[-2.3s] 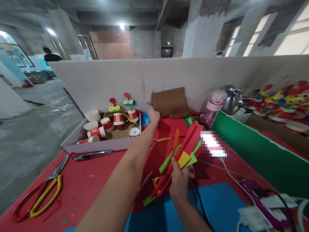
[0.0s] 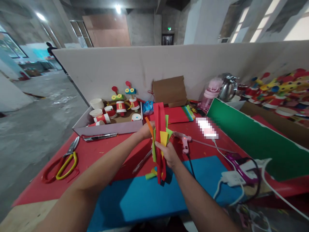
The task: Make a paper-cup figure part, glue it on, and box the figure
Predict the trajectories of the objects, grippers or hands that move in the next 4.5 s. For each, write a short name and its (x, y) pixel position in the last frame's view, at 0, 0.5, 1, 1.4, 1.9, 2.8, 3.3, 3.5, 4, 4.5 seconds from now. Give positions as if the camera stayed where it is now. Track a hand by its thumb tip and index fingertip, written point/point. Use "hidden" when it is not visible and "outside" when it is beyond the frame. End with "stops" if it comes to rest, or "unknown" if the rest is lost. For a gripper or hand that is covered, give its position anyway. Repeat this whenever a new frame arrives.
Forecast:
bundle of colored paper strips: (160, 142) (172, 141) (176, 142) (179, 134) (179, 137) (178, 149) (167, 162) stops
pale pink pen: (142, 162) (142, 162) (120, 144) (113, 144) (113, 144) (113, 145) (144, 149) stops
left hand: (157, 133)/(158, 133) (133, 148)/(137, 149) (117, 144)/(116, 146) (158, 140)/(159, 131) (165, 144)/(167, 133) (107, 147)/(108, 148) (124, 141)/(130, 139) (121, 138)/(128, 135) (126, 136)/(131, 133) (125, 140)/(131, 137)
right hand: (154, 141)/(153, 138) (165, 134)/(165, 132) (174, 135)/(170, 131) (174, 132)/(175, 129) (176, 133)/(174, 130) (170, 145)/(171, 140) (158, 156)/(159, 155) (157, 155)/(159, 153) stops

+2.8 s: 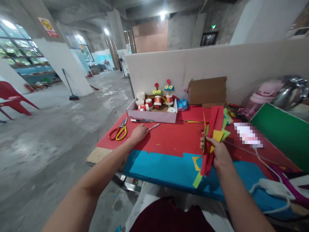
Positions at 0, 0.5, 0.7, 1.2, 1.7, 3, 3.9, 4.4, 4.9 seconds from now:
bundle of colored paper strips: (211, 143) (198, 151) (196, 150) (196, 150) (196, 151) (196, 149) (196, 149) (196, 149) (196, 161)
red utility knife: (142, 121) (142, 121) (142, 121) (142, 121) (142, 121) (142, 120) (157, 127) stops
pale pink pen: (153, 128) (177, 137) stops
left hand: (147, 129)/(146, 131) (159, 128)/(163, 128) (156, 126)/(161, 125) (160, 126)/(164, 125) (159, 128)/(164, 127) (137, 121)/(141, 119) (150, 122)/(152, 120) (148, 124)/(150, 125) (158, 127)/(159, 124)
right hand: (203, 137)/(205, 134) (190, 144)/(191, 144) (189, 143)/(190, 142) (189, 144)/(190, 143) (189, 144)/(190, 142) (188, 145)/(189, 144) (188, 145)/(190, 144) (187, 141)/(190, 140) (188, 147)/(190, 147)

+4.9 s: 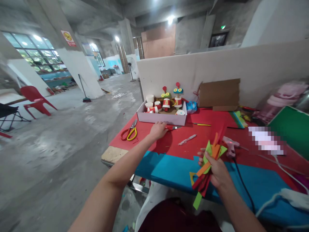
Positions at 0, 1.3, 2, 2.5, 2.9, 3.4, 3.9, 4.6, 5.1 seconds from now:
bundle of colored paper strips: (209, 165) (210, 164) (213, 175) (220, 176) (218, 173) (217, 165) (220, 148) (211, 134) (216, 121)
red and yellow scissors: (130, 131) (139, 125) (135, 127) stops
red utility knife: (170, 128) (170, 128) (170, 128) (170, 128) (168, 130) (140, 134) (138, 137) stops
left hand: (168, 130)/(168, 126) (141, 125)/(144, 124) (130, 145)/(129, 136) (118, 152)/(112, 148) (162, 133)/(163, 130) (140, 133)/(142, 130) (180, 140)/(180, 138) (184, 130)/(185, 129) (209, 129)/(210, 130)
right hand: (200, 150)/(202, 150) (203, 154)/(203, 155) (204, 157)/(204, 155) (204, 157)/(204, 156) (205, 157)/(204, 155) (201, 154)/(201, 153) (204, 141)/(206, 140) (199, 133)/(198, 133) (212, 133)/(205, 133)

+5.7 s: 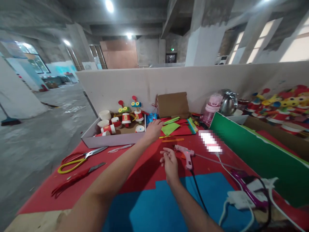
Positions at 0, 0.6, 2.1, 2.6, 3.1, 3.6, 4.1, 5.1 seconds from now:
lime green paper piece: (169, 129) (169, 129) (169, 129) (169, 129) (169, 129) (172, 105) (164, 126) (164, 126)
left hand: (160, 129)/(162, 126) (165, 134)/(167, 133) (167, 137)/(168, 137) (162, 129)/(164, 127) (170, 136)/(168, 133) (164, 113)/(166, 108) (167, 136)/(168, 136) (140, 146)/(150, 141)

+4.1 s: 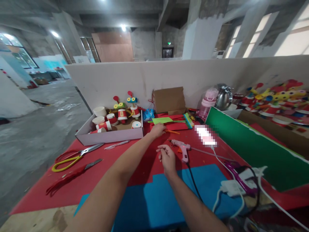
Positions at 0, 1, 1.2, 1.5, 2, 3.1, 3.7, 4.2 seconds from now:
pink hot glue gun: (182, 148) (182, 148) (182, 148) (182, 148) (182, 148) (201, 136) (203, 133) (202, 133)
left hand: (164, 131)/(165, 130) (136, 142)/(146, 136) (128, 151)/(134, 149) (130, 155)/(137, 154) (130, 156)/(136, 154) (132, 157)/(139, 156) (206, 178)/(201, 159) (210, 167)/(203, 150)
right hand: (161, 149)/(159, 147) (160, 148)/(159, 147) (155, 156)/(156, 161) (187, 166)/(185, 168) (193, 154)/(194, 155) (205, 146)/(208, 147) stops

